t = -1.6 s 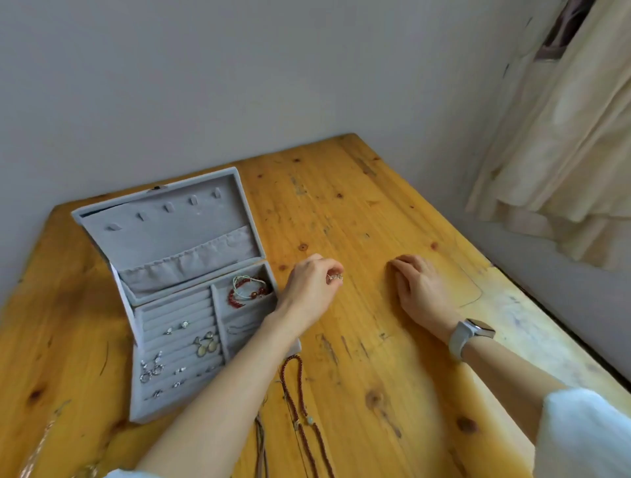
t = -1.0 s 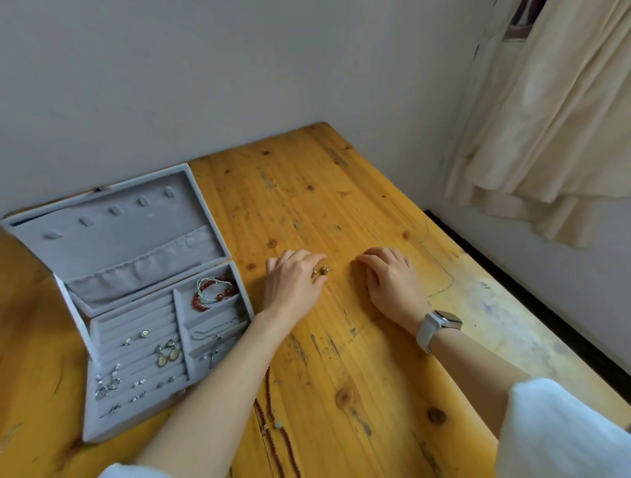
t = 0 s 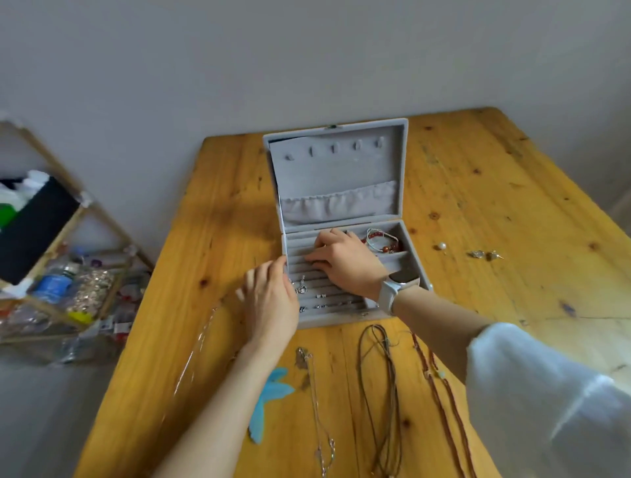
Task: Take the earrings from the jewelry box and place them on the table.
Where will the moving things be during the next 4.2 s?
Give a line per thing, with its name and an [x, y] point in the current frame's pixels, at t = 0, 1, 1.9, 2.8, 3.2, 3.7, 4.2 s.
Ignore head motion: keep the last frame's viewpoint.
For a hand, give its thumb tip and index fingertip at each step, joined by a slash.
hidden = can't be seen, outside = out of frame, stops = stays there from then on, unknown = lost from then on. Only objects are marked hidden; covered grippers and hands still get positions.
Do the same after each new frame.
pearl earring: hidden hidden hidden hidden hidden [462, 281] [449, 279]
left hand: [283, 279]/[284, 261] [441, 266]/[419, 234] [437, 262]/[407, 229] [413, 273]/[392, 255] stops
right hand: [314, 256]/[302, 250] [519, 244]/[515, 242] [492, 265]/[483, 249] [440, 254]/[437, 248] [440, 254]/[438, 236] [485, 258]/[489, 239] [455, 280]/[452, 278]

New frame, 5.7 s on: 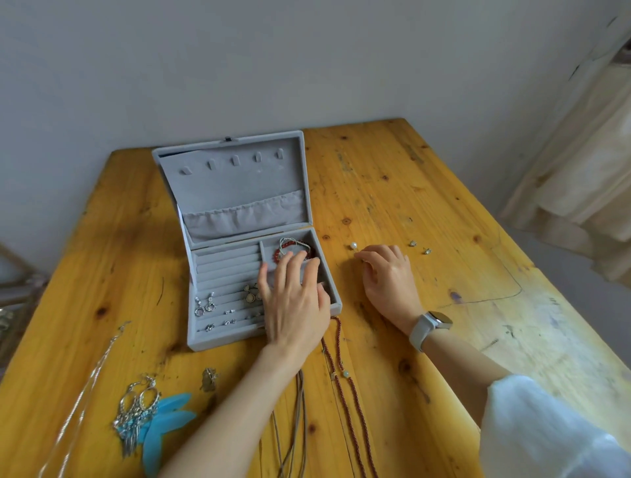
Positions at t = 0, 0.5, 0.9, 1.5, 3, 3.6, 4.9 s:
silver ring drop earrings: [204, 306] [204, 306] [201, 308] [204, 301] [374, 289] hidden [371, 287]
gold oval drop earrings: [251, 293] [251, 293] [251, 293] [251, 293] [251, 293] hidden [372, 269]
left hand: [317, 284]/[314, 265] [198, 321]/[184, 290] [206, 325]/[194, 310] [204, 327]/[188, 307] [345, 291]/[317, 267] [271, 293]/[262, 269] [329, 302]/[317, 275]
right hand: [368, 265]/[357, 255] [252, 284]/[243, 274] [201, 293]/[196, 286] [207, 292]/[203, 291] [375, 280]/[369, 278] [346, 264]/[341, 261] [366, 261]/[364, 260]

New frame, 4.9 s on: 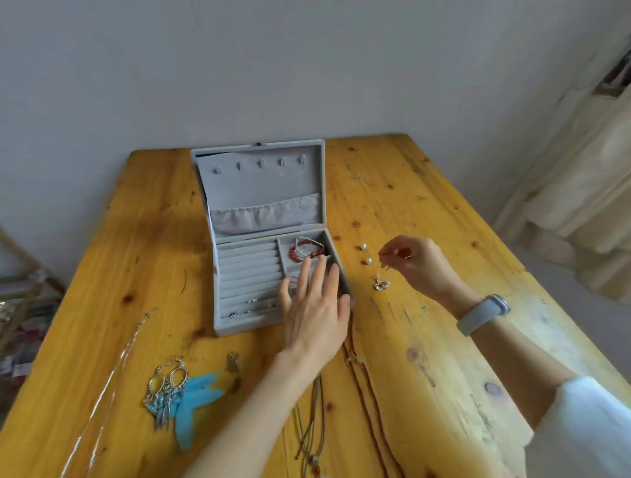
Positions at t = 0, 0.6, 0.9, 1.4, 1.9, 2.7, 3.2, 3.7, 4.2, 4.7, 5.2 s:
gold oval drop earrings: [385, 264] [400, 269] [402, 272] [405, 277] stops
tiny silver stud earrings: [252, 301] [252, 301] [252, 301] [249, 301] [258, 302] [377, 296] [394, 304] stops
small dark silver earrings: [233, 314] [233, 314] [233, 314] [233, 314] [233, 314] [233, 314] [233, 314] [233, 314] [233, 313] [236, 311] [279, 279]
left hand: [348, 292]/[334, 269] [367, 304]/[345, 278] [349, 296]/[339, 272] [230, 317]/[221, 305] [228, 316]/[219, 303] [293, 319]/[290, 294] [316, 331]/[314, 302] [282, 320]/[279, 295] [225, 332]/[221, 307] [226, 328]/[218, 304] [230, 334]/[222, 310]
right hand: [379, 257]/[378, 256] [399, 264]/[395, 265] [390, 255]/[381, 251] [251, 293]/[242, 289] [255, 293]/[255, 293] [379, 294]/[377, 293] [402, 302]/[401, 301] [393, 297]/[393, 284] [241, 302]/[224, 301] [236, 304]/[238, 304] [279, 277]/[275, 280]

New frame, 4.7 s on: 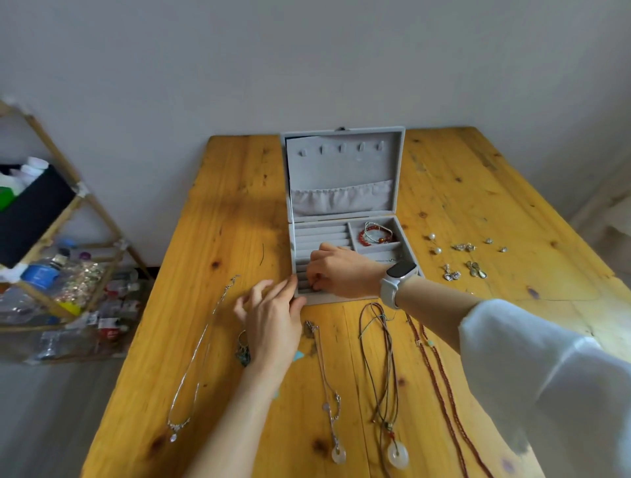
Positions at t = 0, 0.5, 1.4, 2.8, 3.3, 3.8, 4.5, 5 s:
small dark silver earrings: [311, 285] [357, 257] [457, 304] hidden hidden [457, 306] stops
small crystal stud earrings: [326, 285] [326, 285] hidden [323, 286] [326, 283] [463, 270] [479, 307] hidden
left hand: [301, 299]/[294, 277] [303, 306]/[297, 282] [335, 317]/[334, 289] [301, 321]/[300, 291] [301, 321]/[300, 292] [366, 309]/[363, 285] [417, 305]/[415, 266] [361, 305]/[348, 269]
right hand: [310, 278]/[311, 279] [356, 255]/[351, 259] [462, 305]/[457, 301] [332, 279]/[314, 275] [328, 276]/[322, 274] [467, 267]/[463, 268] [483, 305]/[479, 302] [460, 294]/[455, 286]

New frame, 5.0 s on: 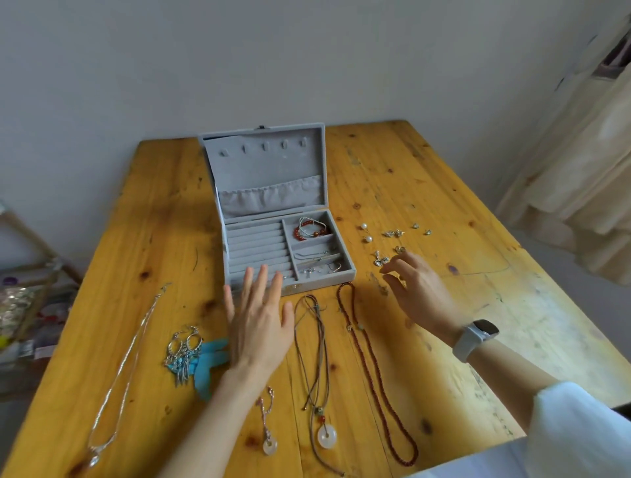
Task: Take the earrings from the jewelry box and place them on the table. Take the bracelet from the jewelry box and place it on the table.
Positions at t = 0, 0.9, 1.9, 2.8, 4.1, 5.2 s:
small dark stud earrings: hidden [279, 278] [408, 265] [430, 282] stops
pale cord bracelet with red beads: [312, 228] [312, 228] [312, 228] [312, 228] [360, 212] [450, 338]
red bead bracelet: [307, 232] [307, 232] [307, 232] [307, 232] [313, 229] [412, 347]
left hand: [292, 298]/[279, 265] [247, 302]/[228, 270] [318, 297]/[308, 270] [350, 289]/[345, 269] [298, 222]/[292, 221] [411, 320]/[415, 322]
right hand: [386, 277]/[382, 271] [281, 271]/[277, 273] [408, 266]/[405, 267] [438, 269]/[432, 266] [366, 200]/[364, 200] [449, 317]/[442, 315]

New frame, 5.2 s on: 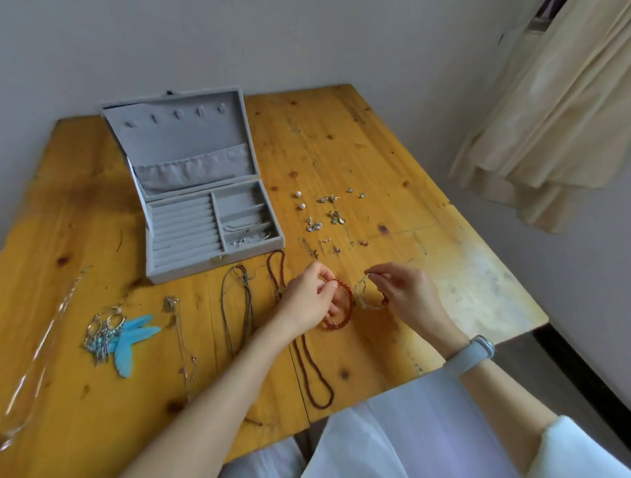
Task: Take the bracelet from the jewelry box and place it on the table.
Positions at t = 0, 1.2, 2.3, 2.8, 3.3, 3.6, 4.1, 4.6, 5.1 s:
red bead bracelet: [335, 305] [326, 289] stops
thin wire bracelet: [245, 226] [245, 226] [255, 189] [312, 207] [334, 198] [400, 248] [420, 259] [429, 263] [429, 263]
silver bangle: [251, 238] [251, 238] [251, 238] [268, 237] [263, 196] [332, 249] [384, 294] [399, 290] [435, 265]
left hand: [334, 279]/[336, 281] [282, 252]/[284, 239] [224, 236]/[217, 223] [267, 226]/[263, 229] [252, 178]/[260, 183] [328, 229]/[333, 238] [384, 270]/[389, 278] [397, 273]/[400, 282] [425, 253]/[428, 260]
right hand: [370, 273]/[364, 272] [336, 251]/[325, 241] [268, 175]/[260, 179] [316, 190]/[314, 193] [343, 188]/[330, 183] [402, 217]/[391, 212] [429, 241]/[417, 238] [444, 256]/[429, 245] [469, 269]/[462, 266]

